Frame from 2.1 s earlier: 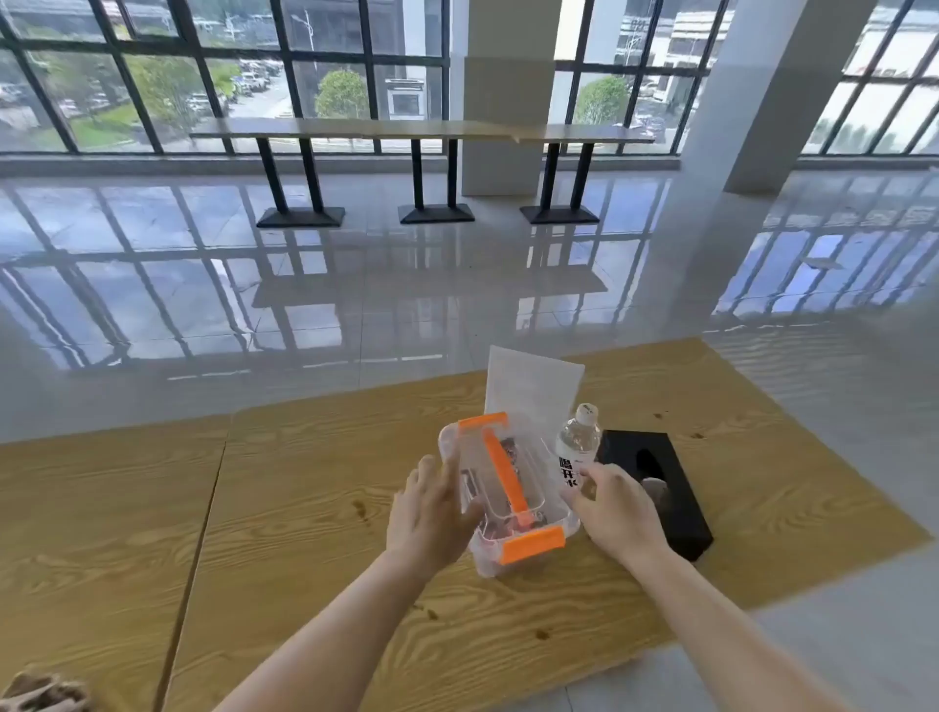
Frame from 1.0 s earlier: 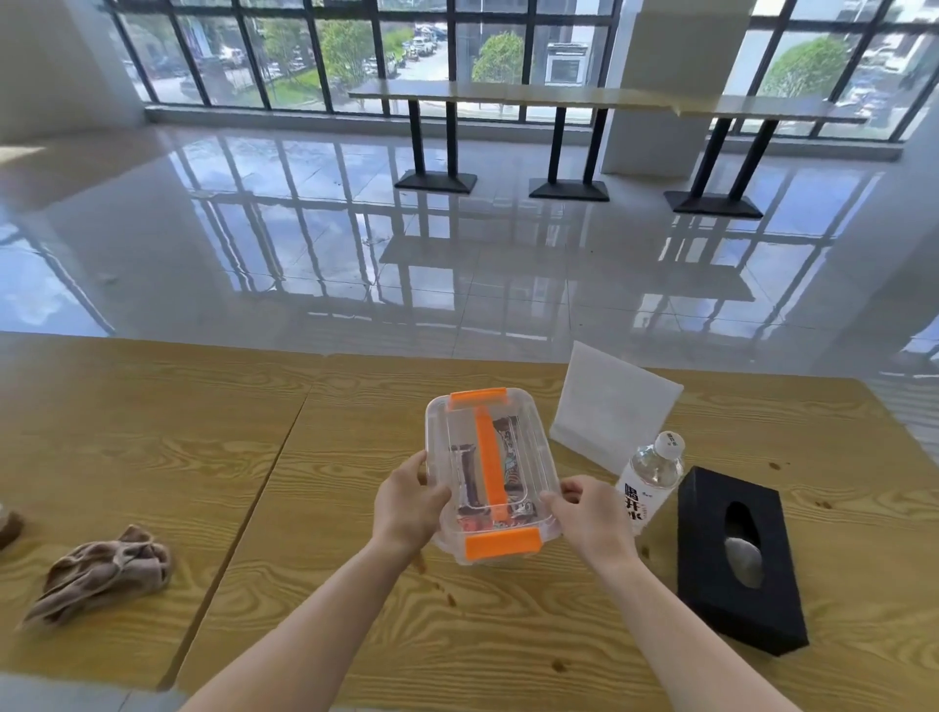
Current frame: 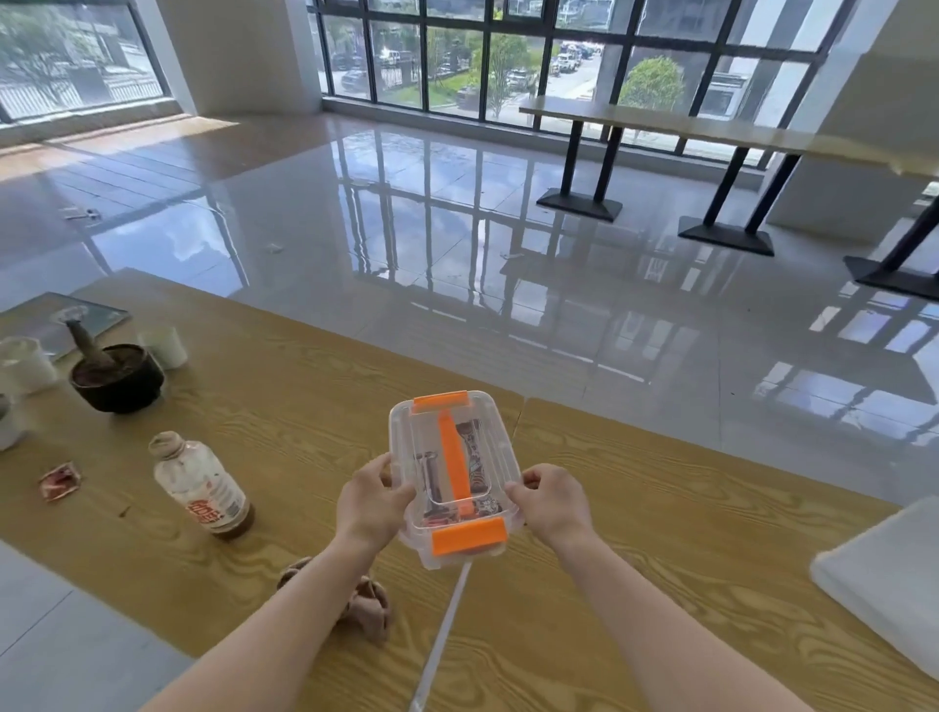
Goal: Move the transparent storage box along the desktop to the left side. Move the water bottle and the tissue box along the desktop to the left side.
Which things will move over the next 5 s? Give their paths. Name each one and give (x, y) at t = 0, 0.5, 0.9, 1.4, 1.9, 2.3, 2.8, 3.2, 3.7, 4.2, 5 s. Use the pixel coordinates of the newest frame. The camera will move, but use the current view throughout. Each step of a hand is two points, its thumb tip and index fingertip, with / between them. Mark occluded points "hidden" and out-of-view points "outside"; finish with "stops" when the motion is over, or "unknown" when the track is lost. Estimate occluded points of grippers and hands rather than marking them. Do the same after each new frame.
clear storage box with orange handle: (455, 476) (392, 446) (379, 438) (379, 433) stops
white plastic sign stand: (888, 580) (888, 580) (888, 580) (888, 580) (888, 580) (888, 580) (888, 580) (888, 580) (888, 580) (891, 581) (765, 532)
clear water bottle with white label: outside outside outside outside outside outside outside outside outside outside (912, 662)
left hand: (417, 479)/(419, 463) (343, 440)/(342, 422) (329, 430)/(321, 409) (355, 432)/(341, 399) (478, 458)/(465, 411) (640, 530)/(629, 468) (875, 683)/(863, 601) outside outside outside (795, 483)/(804, 495)
right hand: (506, 481)/(515, 497) (425, 441)/(436, 454) (411, 436)/(419, 440) (427, 437)/(444, 428) (531, 470)/(545, 457) (706, 568)/(717, 554) outside outside outside outside (933, 654)/outside

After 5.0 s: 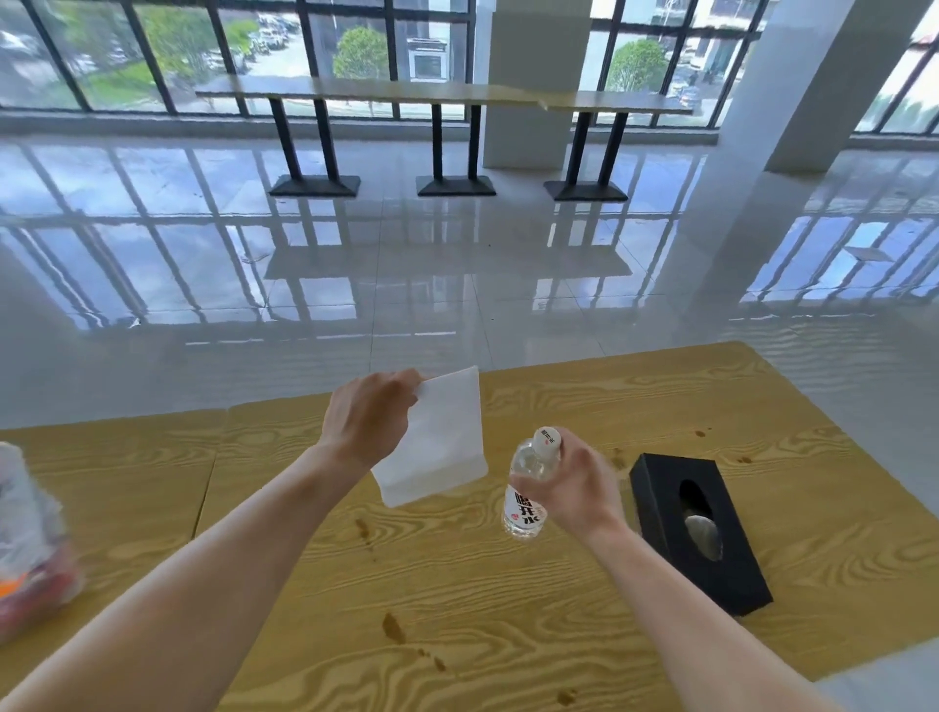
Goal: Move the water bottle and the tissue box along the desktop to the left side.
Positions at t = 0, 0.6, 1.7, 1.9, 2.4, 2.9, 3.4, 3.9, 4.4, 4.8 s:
white plastic sign stand: (436, 437) (135, 537) outside outside outside outside stops
clear water bottle with white label: (530, 484) (292, 481) (108, 496) stops
left hand: (394, 394)/(402, 401) (45, 509)/(40, 522) outside outside outside outside (9, 555)/(10, 514) (340, 509)/(330, 458) (577, 541)/(567, 491) (669, 543)/(652, 508)
right hand: (510, 477)/(534, 457) (231, 486)/(262, 447) (26, 504)/(53, 471) (27, 505)/(52, 471) (30, 506)/(50, 464) (38, 503)/(90, 432) (135, 490)/(165, 429) (390, 488)/(412, 438) (650, 529)/(662, 492) (736, 532)/(755, 505)

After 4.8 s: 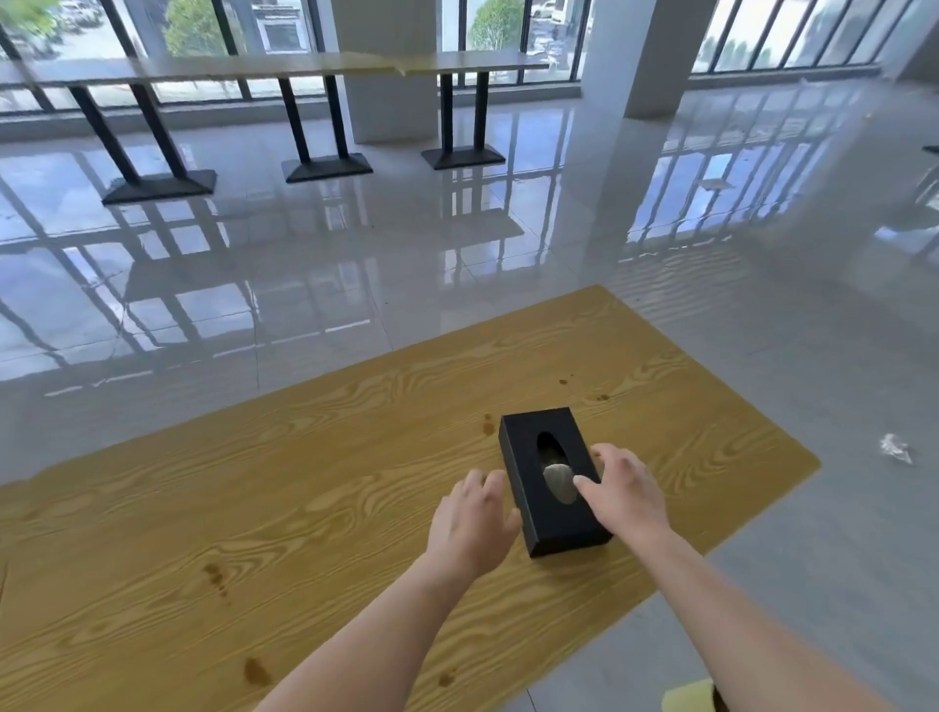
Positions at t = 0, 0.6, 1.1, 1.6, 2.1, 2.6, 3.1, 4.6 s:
black tissue box: (553, 479) (555, 476) (553, 465) (464, 470) (285, 543) (87, 603) (32, 530) outside
left hand: (517, 503)/(503, 471) (544, 476)/(517, 445) (542, 469)/(517, 446) (460, 476)/(423, 448) (275, 556)/(212, 534) (50, 625)/outside outside outside
right hand: (578, 475)/(595, 445) (567, 468)/(587, 455) (566, 461)/(585, 451) (476, 463)/(489, 446) (298, 533)/(308, 509) (83, 595)/(108, 563) (17, 522)/(43, 497) outside

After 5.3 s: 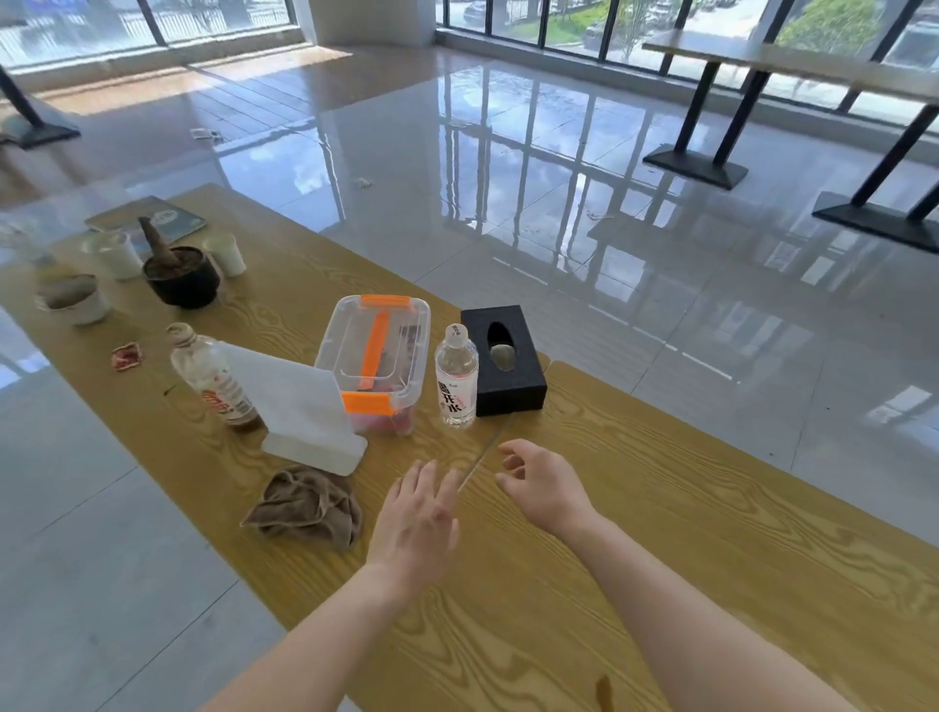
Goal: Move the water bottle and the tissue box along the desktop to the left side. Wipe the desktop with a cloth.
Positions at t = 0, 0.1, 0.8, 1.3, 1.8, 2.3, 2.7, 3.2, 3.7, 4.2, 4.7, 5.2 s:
brown cloth: (305, 506) (305, 506) (337, 520) (439, 570) (463, 626) outside outside outside outside (662, 700) outside outside
left hand: (451, 520)/(449, 469) (417, 540)/(416, 492) (317, 543)/(326, 512) (424, 592)/(441, 559) (438, 637)/(467, 579) (539, 695)/(542, 622) (546, 709)/(544, 623) (547, 708)/(547, 623) (548, 707)/(549, 624) (535, 689)/(544, 624) outside outside
right hand: (498, 471)/(502, 441) (477, 480)/(482, 448) (380, 560)/(389, 531) (447, 578)/(447, 556) (453, 654)/(470, 585) outside outside outside outside/(656, 690) (608, 699)/(639, 654) outside outside

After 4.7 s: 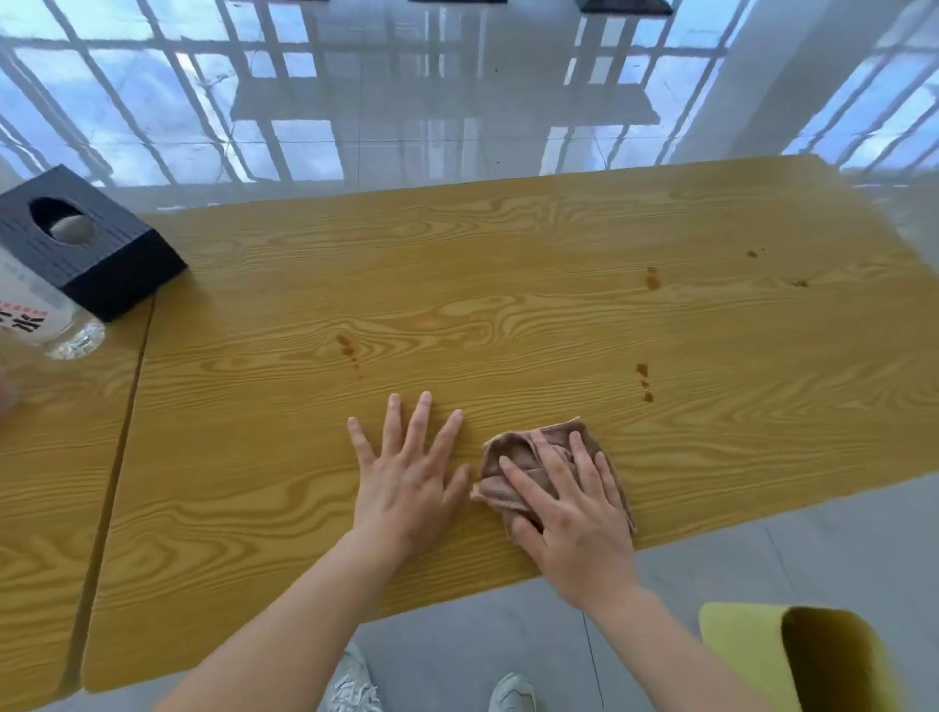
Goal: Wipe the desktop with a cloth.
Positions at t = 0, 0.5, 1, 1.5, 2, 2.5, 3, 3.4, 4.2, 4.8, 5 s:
brown cloth: (540, 470) (636, 462) (688, 424) (700, 393) (667, 398) (695, 399) (765, 366) (772, 376) (801, 315) (801, 266) (774, 252)
left hand: (467, 464)/(455, 414) (526, 422)/(515, 370) (530, 422)/(513, 381) (590, 416)/(570, 374) (594, 415)/(573, 374) (602, 409)/(583, 365) (658, 353)/(644, 307) (667, 352)/(646, 307) (660, 350)/(645, 305) (646, 347)/(627, 308) (643, 347)/(625, 310)
right hand: (513, 515)/(510, 465) (616, 508)/(613, 456) (660, 451)/(666, 410) (653, 393)/(679, 359) (627, 420)/(634, 381) (666, 431)/(663, 385) (742, 388)/(747, 349) (747, 404)/(743, 360) (776, 333)/(780, 307) (772, 273)/(778, 253) (745, 260)/(745, 240)

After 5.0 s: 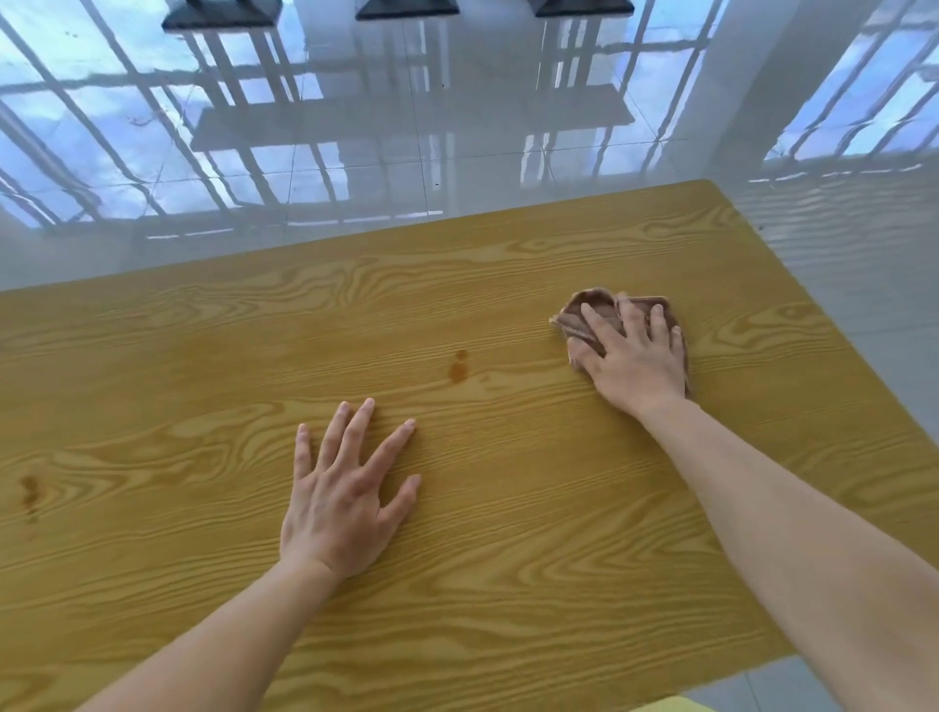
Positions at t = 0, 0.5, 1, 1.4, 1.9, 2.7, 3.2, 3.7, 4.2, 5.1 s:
brown cloth: (616, 326) (567, 357) (504, 382) (481, 349) (420, 394) (376, 338) (265, 417) (50, 528) (44, 514) (87, 423)
left hand: (415, 476)/(407, 419) (415, 475)/(407, 418) (407, 477)/(394, 428) (405, 472)/(395, 428) (241, 540)/(230, 478) (243, 536)/(230, 474) outside outside outside outside
right hand: (575, 340)/(590, 308) (527, 379)/(541, 336) (469, 421)/(472, 374) (436, 373)/(449, 330) (370, 437)/(384, 381) (333, 366)/(348, 325) (205, 451)/(236, 397) outside/(14, 522) outside/(3, 510) (23, 470)/(58, 413)

